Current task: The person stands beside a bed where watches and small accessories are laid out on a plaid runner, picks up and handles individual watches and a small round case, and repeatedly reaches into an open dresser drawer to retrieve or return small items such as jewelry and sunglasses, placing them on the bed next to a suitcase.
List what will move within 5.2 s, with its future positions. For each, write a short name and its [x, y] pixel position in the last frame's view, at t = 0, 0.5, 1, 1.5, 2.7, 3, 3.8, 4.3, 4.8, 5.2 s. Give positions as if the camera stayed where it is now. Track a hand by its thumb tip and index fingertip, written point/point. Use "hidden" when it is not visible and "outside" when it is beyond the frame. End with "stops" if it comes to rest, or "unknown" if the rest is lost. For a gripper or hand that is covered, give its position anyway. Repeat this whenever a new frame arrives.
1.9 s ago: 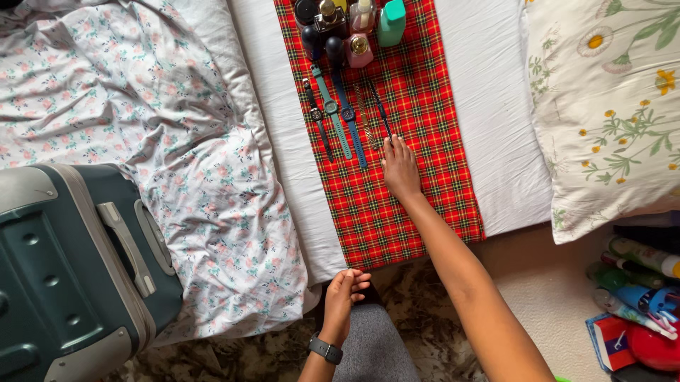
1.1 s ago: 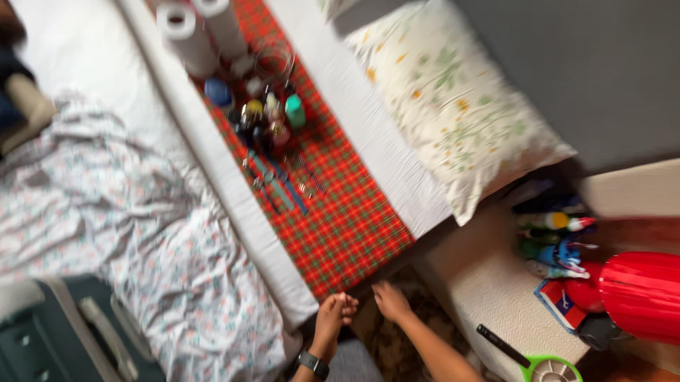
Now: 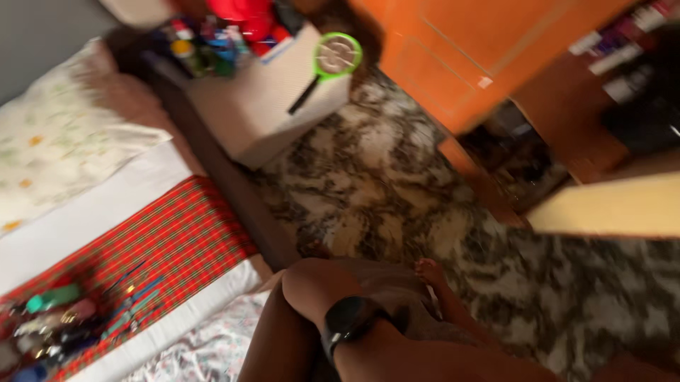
black dial watch with metal band: hidden hidden hidden hidden hidden hidden hidden [521, 117] [527, 116] [624, 97]
left hand: [478, 337]/[494, 316] [530, 225]/[558, 213] [543, 131]/[578, 120] [571, 101]/[570, 80] [570, 141]/[552, 134] [554, 155]/[534, 145] [542, 149]/[523, 145] [546, 147]/[529, 142] [565, 141]/[546, 133] [665, 105]/[611, 94]
right hand: [409, 246]/[404, 249] [492, 265]/[484, 269] [500, 241]/[494, 245] [577, 175]/[570, 173] [544, 128]/[541, 127] [537, 130]/[535, 126] [522, 123]/[518, 113] [526, 127]/[521, 122] [536, 111]/[531, 114] [638, 86]/[620, 93]

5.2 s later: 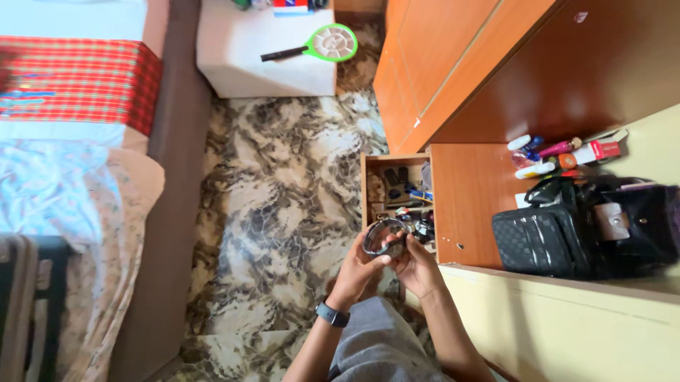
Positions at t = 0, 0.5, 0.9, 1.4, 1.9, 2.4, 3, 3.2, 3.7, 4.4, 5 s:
black dial watch with metal band: [386, 238] outside outside [67, 226] outside outside outside outside outside outside outside
left hand: [387, 261]/[375, 226] [277, 325]/[288, 308] [232, 327]/[238, 316] [180, 227]/[185, 222] [85, 180]/[98, 168] [13, 122]/[18, 113] outside outside [38, 108]/[42, 114] [88, 132]/[94, 144] [30, 82]/[33, 91]
right hand: [412, 239]/[399, 235] [307, 315]/[290, 295] [249, 288]/[247, 288] [191, 201]/[189, 196] [92, 139]/[103, 149] [25, 89]/[36, 96] [4, 63]/[13, 78] [29, 61]/[33, 72] [47, 97]/[50, 103] [33, 112]/[41, 111] [145, 110]/[146, 113]

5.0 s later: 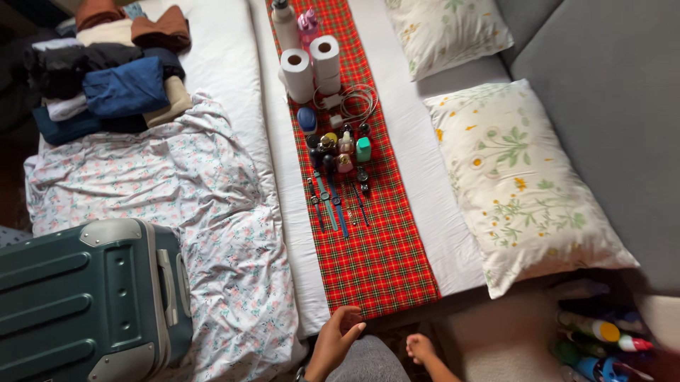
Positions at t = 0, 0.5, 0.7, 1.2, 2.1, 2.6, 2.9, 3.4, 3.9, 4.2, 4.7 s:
left hand: [363, 325]/[358, 314] [301, 333]/[308, 349] [300, 372]/outside outside outside outside outside outside outside outside outside
right hand: [403, 336]/[399, 334] [416, 371]/[405, 375] outside outside outside outside outside outside outside outside outside

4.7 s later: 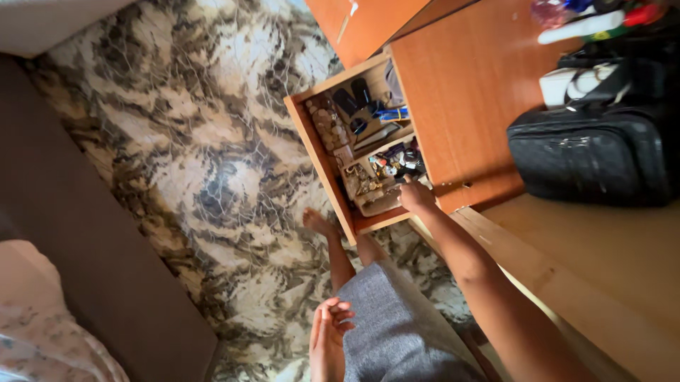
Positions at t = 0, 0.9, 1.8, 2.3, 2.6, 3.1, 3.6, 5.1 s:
black round smartwatch with looped strap: hidden [337, 256] hidden hidden hidden hidden hidden outside
left hand: [322, 312]/[335, 299] [326, 324]/[306, 299] outside unknown
right hand: [398, 196]/[401, 187] [365, 209]/[362, 205] outside outside outside outside outside outside

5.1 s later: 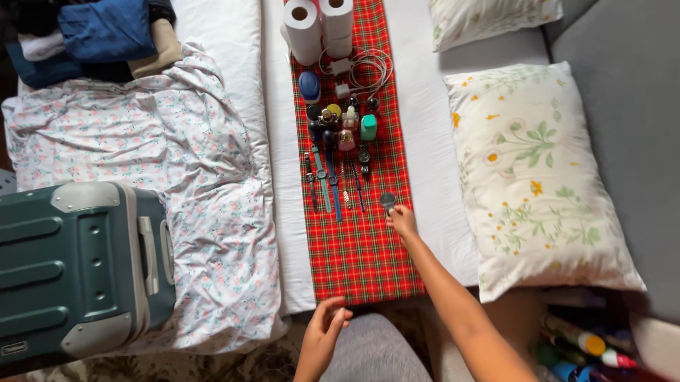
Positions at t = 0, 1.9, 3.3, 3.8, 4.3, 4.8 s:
black round smartwatch with looped strap: [388, 202] [388, 249] stops
left hand: [341, 310]/[342, 301] [349, 342]/[347, 327] outside outside outside outside

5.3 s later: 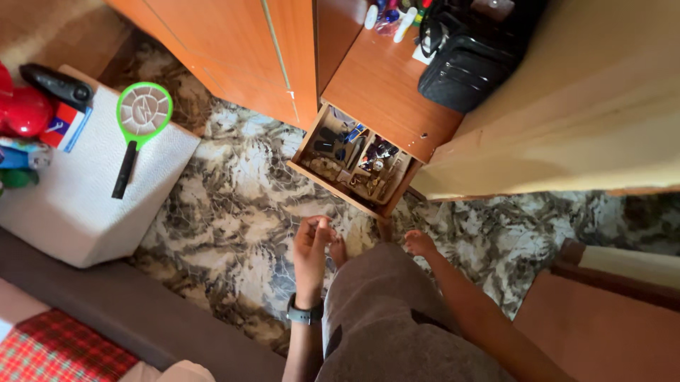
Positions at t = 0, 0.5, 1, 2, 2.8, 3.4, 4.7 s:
black round smartwatch: hidden hidden hidden [370, 157] [463, 338] outside outside
left hand: [324, 224]/[329, 220] [339, 209]/[340, 205] [352, 227]/[352, 227] [354, 235]/[351, 236] [492, 357]/[463, 350] outside outside
right hand: [396, 227]/[399, 227] [378, 178]/[386, 166] [371, 163]/[372, 141] [362, 162]/[367, 169] [529, 257]/[459, 318] outside outside

